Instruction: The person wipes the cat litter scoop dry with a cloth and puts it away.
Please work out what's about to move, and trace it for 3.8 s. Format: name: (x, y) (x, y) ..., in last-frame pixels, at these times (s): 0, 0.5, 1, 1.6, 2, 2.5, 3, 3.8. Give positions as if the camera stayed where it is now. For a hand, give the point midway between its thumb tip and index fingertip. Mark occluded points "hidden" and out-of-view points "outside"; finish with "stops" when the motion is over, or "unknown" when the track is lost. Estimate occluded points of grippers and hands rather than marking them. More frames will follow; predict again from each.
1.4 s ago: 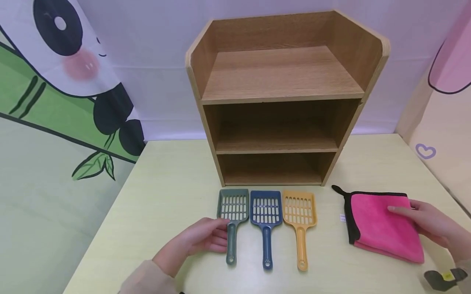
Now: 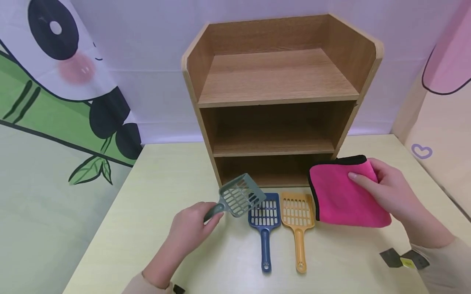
gray-green litter scoop: (235, 200) (276, 190) (275, 181) (275, 184) (277, 194) (283, 207) (283, 197) (287, 197)
pink cloth with black trim: (346, 194) (321, 187) (306, 179) (308, 183) (306, 185) (293, 189) (301, 182) (302, 180)
left hand: (214, 211) (248, 198) (256, 187) (251, 191) (250, 194) (262, 200) (257, 194) (259, 194)
right hand: (344, 175) (303, 171) (293, 169) (296, 166) (288, 176) (278, 189) (288, 181) (291, 181)

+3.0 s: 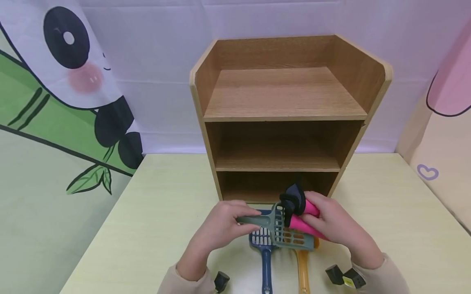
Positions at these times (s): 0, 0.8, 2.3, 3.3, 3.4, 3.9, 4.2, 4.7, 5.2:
gray-green litter scoop: (282, 227) (286, 227) (284, 222) (283, 190) (283, 190) (289, 192) (285, 198) (282, 203) (287, 197)
pink cloth with black trim: (302, 212) (303, 210) (304, 203) (314, 203) (310, 203) (305, 207) (305, 210) (309, 212) (301, 215)
left hand: (254, 221) (257, 221) (257, 219) (255, 202) (257, 202) (271, 211) (265, 215) (260, 219) (268, 217)
right hand: (289, 209) (291, 209) (294, 204) (315, 176) (311, 177) (294, 190) (304, 187) (309, 190) (292, 196)

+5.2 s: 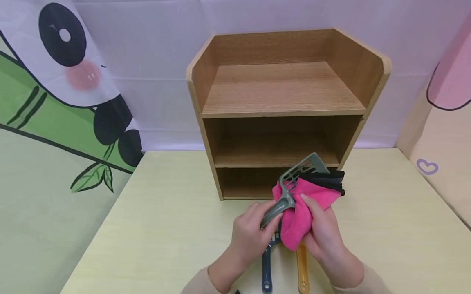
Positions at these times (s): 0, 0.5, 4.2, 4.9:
gray-green litter scoop: (291, 187) (297, 188) (291, 198) (290, 195)
pink cloth with black trim: (305, 205) (319, 198) (329, 201) (328, 195)
left hand: (272, 208) (274, 206) (260, 206) (260, 202)
right hand: (296, 187) (316, 177) (312, 176) (320, 172)

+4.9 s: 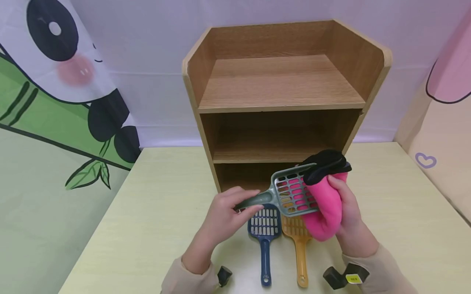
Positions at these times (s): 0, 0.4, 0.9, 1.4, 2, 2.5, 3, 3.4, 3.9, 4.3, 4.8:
gray-green litter scoop: (286, 194) (286, 195) (282, 193) (284, 192) (278, 191) (279, 198) (264, 207) (265, 208) (274, 207) (276, 202) (275, 203)
pink cloth with black trim: (325, 194) (322, 194) (318, 193) (320, 200) (319, 189) (317, 190) (289, 207) (293, 203) (301, 199) (302, 195) (298, 196)
left hand: (254, 201) (253, 200) (252, 199) (253, 198) (250, 197) (253, 202) (247, 211) (251, 213) (250, 211) (252, 206) (255, 208)

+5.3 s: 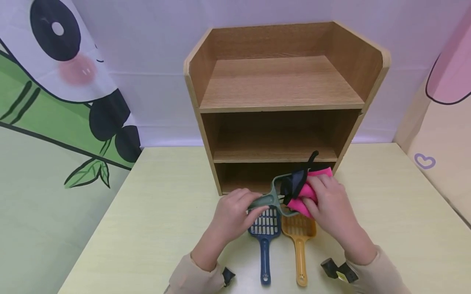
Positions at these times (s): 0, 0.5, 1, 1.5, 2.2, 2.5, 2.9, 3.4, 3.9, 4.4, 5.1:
gray-green litter scoop: (280, 197) (278, 199) (281, 197) (278, 199) (281, 198) (282, 198) (274, 200) (273, 202) (265, 192) (253, 174) (241, 109)
pink cloth with black trim: (305, 189) (300, 192) (308, 190) (302, 197) (308, 194) (313, 194) (296, 199) (303, 200) (320, 201) (321, 201) (317, 205)
left hand: (258, 202) (257, 203) (257, 202) (258, 203) (259, 202) (258, 201) (257, 202) (250, 205) (235, 198) (216, 186) (205, 128)
right hand: (295, 189) (281, 194) (292, 190) (289, 193) (293, 192) (302, 189) (282, 198) (291, 195) (310, 185) (312, 184) (306, 187)

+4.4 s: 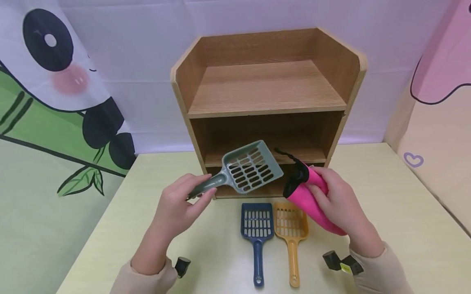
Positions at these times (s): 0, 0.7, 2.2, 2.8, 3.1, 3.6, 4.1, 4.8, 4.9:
gray-green litter scoop: (242, 171) (228, 109) (213, 86) (215, 82) stops
left hand: (208, 185) (194, 128) (207, 109) (210, 99) (209, 99) (207, 104) (208, 125) (209, 151) (209, 155)

